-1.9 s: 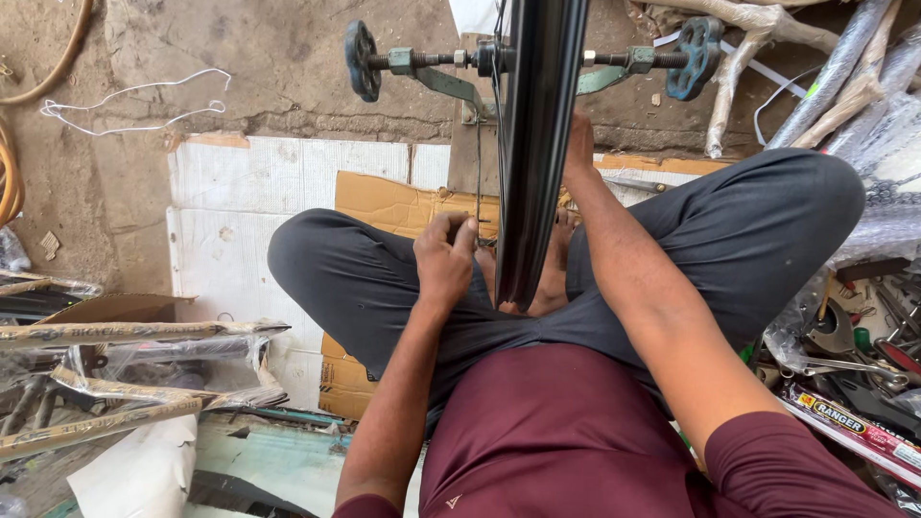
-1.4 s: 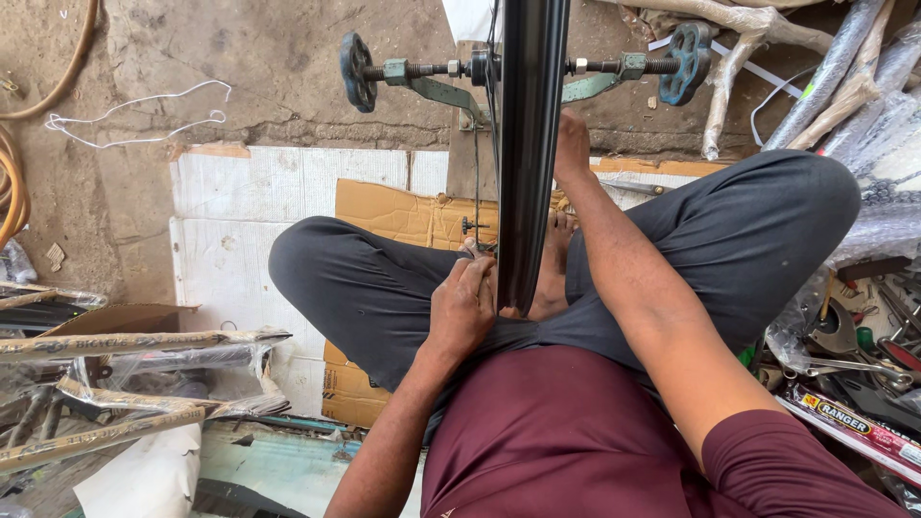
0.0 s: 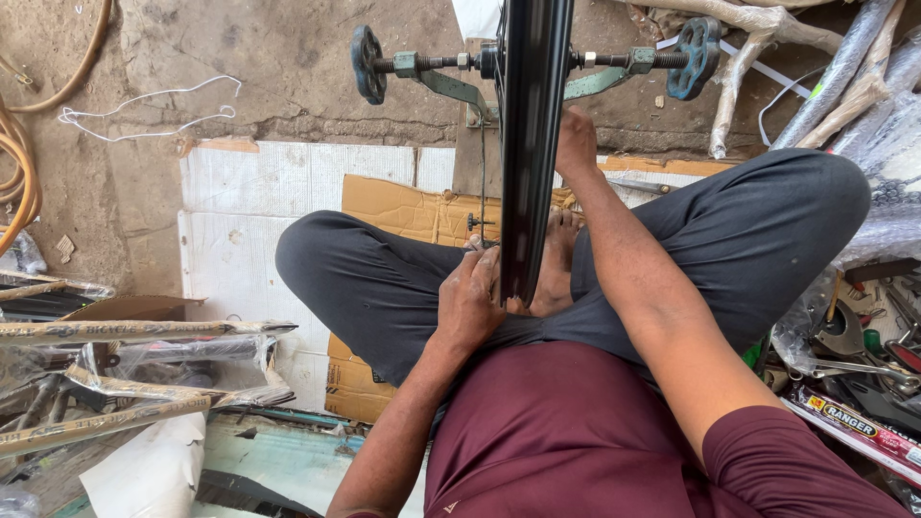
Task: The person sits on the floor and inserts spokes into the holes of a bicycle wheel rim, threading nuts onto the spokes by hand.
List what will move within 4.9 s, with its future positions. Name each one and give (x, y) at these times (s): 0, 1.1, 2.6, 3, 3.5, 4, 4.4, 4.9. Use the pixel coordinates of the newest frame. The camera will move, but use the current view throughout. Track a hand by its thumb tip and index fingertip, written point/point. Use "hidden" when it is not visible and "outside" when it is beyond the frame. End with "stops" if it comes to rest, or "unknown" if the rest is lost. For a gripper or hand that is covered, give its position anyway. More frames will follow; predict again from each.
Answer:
black spoked bicycle wheel: (531, 122) (532, 122) (480, 173) (480, 181) (472, 183) (482, 182) (504, 178) (523, 165)
left hand: (501, 269)/(495, 245) (527, 297)/(508, 277) (498, 210)/(497, 202) (497, 236)/(489, 230) (493, 235)/(492, 235) (501, 243)/(502, 248) (512, 240)/(510, 245) (509, 243)/(508, 246)
right hand: (543, 109)/(535, 98) (538, 106)/(542, 109) (511, 235)/(503, 232) (514, 245)/(513, 245) (510, 243)/(498, 239) (513, 240)/(510, 235) (518, 240)/(519, 234) (530, 239)/(529, 248)

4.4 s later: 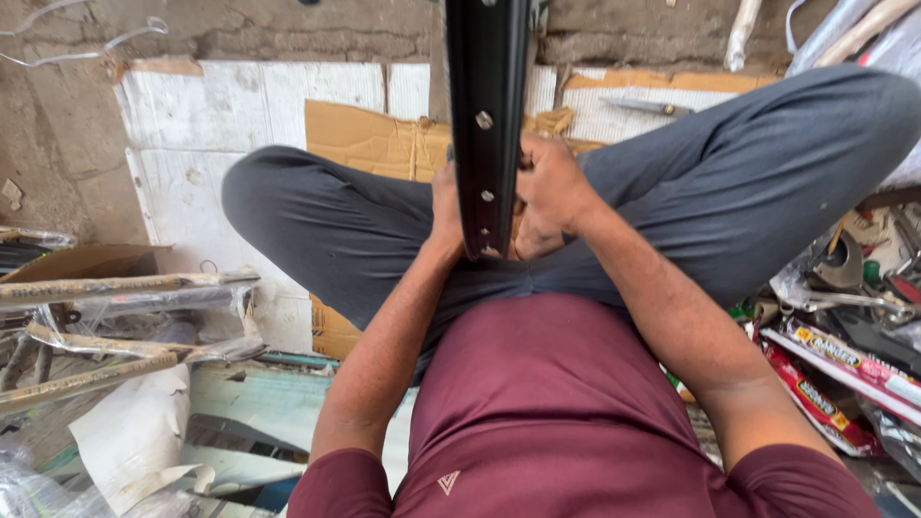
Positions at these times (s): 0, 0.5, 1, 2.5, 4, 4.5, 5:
black spoked bicycle wheel: (485, 101) (506, 85) outside outside outside (530, 30) (494, 62)
left hand: (495, 173)/(494, 179) (491, 178)/(491, 180) (493, 199)/(495, 202) (500, 132)/(494, 116) (491, 203)/(488, 189) (494, 184)/(492, 170) (477, 149)/(473, 125)
right hand: (502, 173)/(503, 166) (515, 172)/(514, 182) (495, 160)/(496, 153) (521, 155)/(522, 162) (512, 150)/(509, 151) (522, 189)/(515, 176) (512, 173)/(507, 159)

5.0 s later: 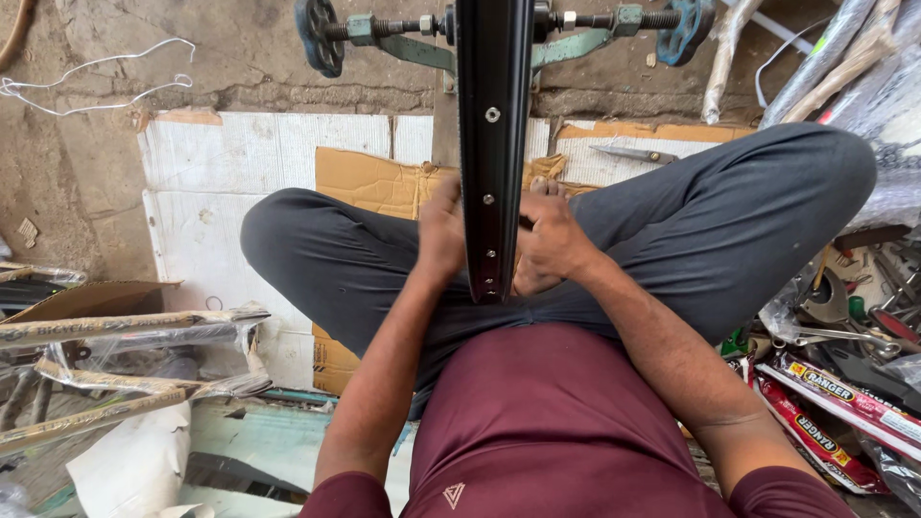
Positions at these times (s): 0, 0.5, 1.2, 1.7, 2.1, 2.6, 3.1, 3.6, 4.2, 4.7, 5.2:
black spoked bicycle wheel: (492, 115) (463, 142) (513, 88) (508, 28) (518, 27) (524, 23) (516, 33) (521, 33) (496, 35) (488, 32) (499, 34)
left hand: (477, 193)/(473, 171) (471, 177)/(489, 178) (488, 202)/(491, 201) (501, 207)/(480, 213) (491, 193)/(485, 206) (494, 199)/(491, 207) (498, 222)/(490, 231) (510, 220)/(497, 197) (501, 220)/(499, 215) (483, 178)/(482, 163) (480, 193)/(480, 177)
right hand: (510, 214)/(505, 201) (518, 188)/(507, 167) (515, 211)/(517, 205) (509, 178)/(512, 173) (506, 197)/(508, 201) (518, 208)/(513, 202) (507, 186)/(510, 186) (507, 181)/(505, 185) (511, 224)/(512, 212) (501, 200)/(493, 189) (495, 204)/(498, 201)

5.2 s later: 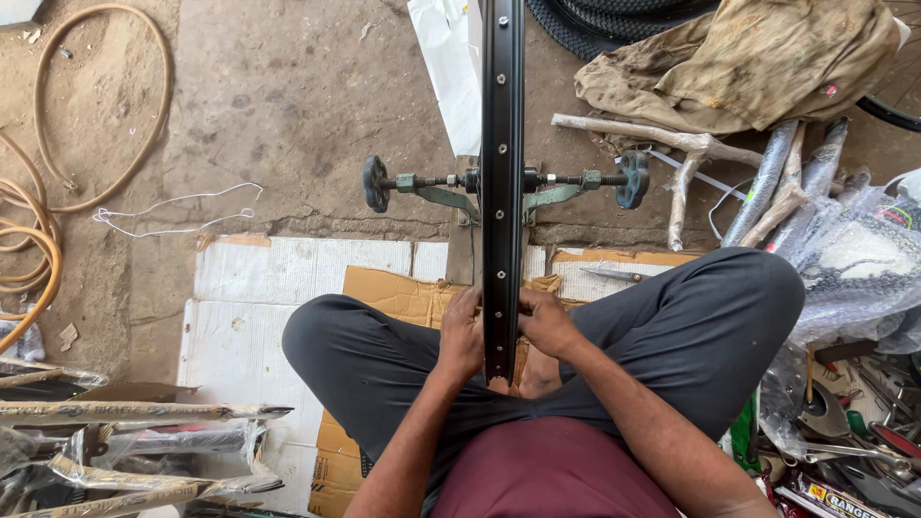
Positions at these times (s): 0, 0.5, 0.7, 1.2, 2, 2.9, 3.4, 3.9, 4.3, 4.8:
black spoked bicycle wheel: (502, 184) (500, 188) (500, 180) (507, 184) (508, 188) (495, 187) (513, 222) stops
small round metal spoke wrench: hidden hidden hidden hidden (487, 355) (523, 285) hidden hidden hidden hidden
left hand: (488, 304)/(488, 291) (500, 327)/(495, 319) (509, 324)/(495, 325) (488, 354)/(492, 345) (481, 360)/(509, 348) (496, 310)/(491, 289) (469, 272)/(459, 259) (483, 111)/(486, 113) (449, 303)/(476, 317) (454, 327)/(458, 336)
right hand: (501, 316)/(503, 314) (515, 296)/(515, 299) (511, 281)/(509, 289) (515, 303)/(509, 310) (514, 305)/(505, 310) (533, 284)/(525, 273) (524, 240)/(526, 241) (528, 228)/(525, 238) stops

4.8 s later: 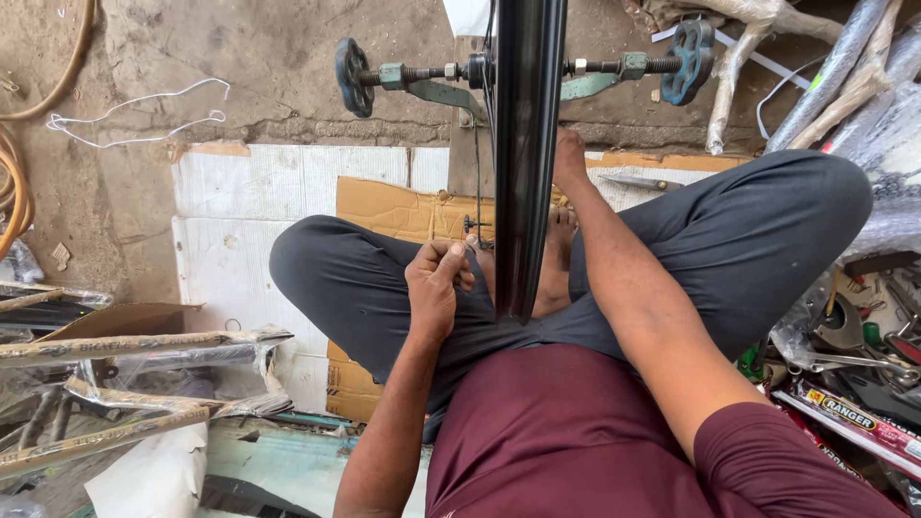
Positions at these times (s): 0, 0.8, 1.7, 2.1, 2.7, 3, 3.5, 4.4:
black spoked bicycle wheel: (525, 127) (525, 127) (516, 128) (526, 130) (518, 130) (523, 132) (505, 133) (472, 175)
left hand: (458, 245)/(462, 253) (491, 279)/(488, 253) (501, 287)/(492, 252) (504, 296)/(504, 271) (518, 335)/(492, 296) (518, 312)/(502, 301) (498, 296)/(502, 284) (504, 252)/(499, 253)
right hand: (539, 125)/(535, 135) (539, 126)/(530, 144) (518, 131)/(525, 140) (546, 120)/(533, 139) (527, 134)/(529, 138) (534, 131)/(532, 141) (523, 128)/(536, 142) (512, 249)/(513, 241)

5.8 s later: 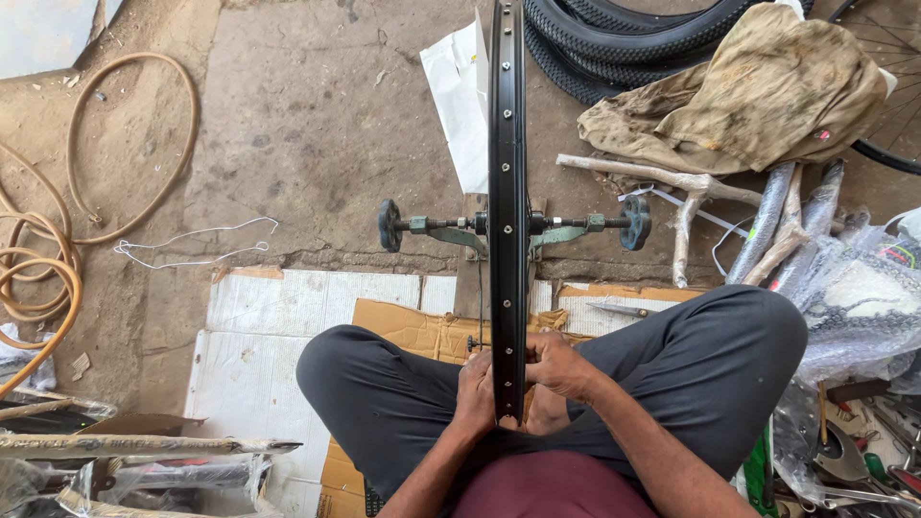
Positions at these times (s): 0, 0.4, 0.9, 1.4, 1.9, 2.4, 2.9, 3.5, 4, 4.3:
black spoked bicycle wheel: (508, 220) (522, 217) (524, 220) (514, 217) (490, 278) (498, 272) (519, 255) (535, 233) stops
small round metal spoke wrench: hidden hidden (504, 390) (525, 352) (542, 320) hidden hidden hidden hidden (508, 387)
left hand: (501, 358)/(507, 366) (513, 370)/(500, 374) (494, 389)/(493, 395) (506, 355)/(493, 344) (498, 314)/(507, 316) (516, 348)/(501, 334) (498, 338)/(498, 333) (514, 361)/(515, 356) (520, 362)/(498, 372) (514, 379)/(503, 379)
right hand: (511, 374)/(508, 366) (525, 347)/(520, 345) (522, 347)/(520, 339) (526, 372)/(522, 363) (543, 331)/(532, 300) (519, 343)/(516, 338) (520, 347)/(522, 344) (524, 337)/(519, 333) (529, 336)/(534, 330) (526, 360)/(535, 360)

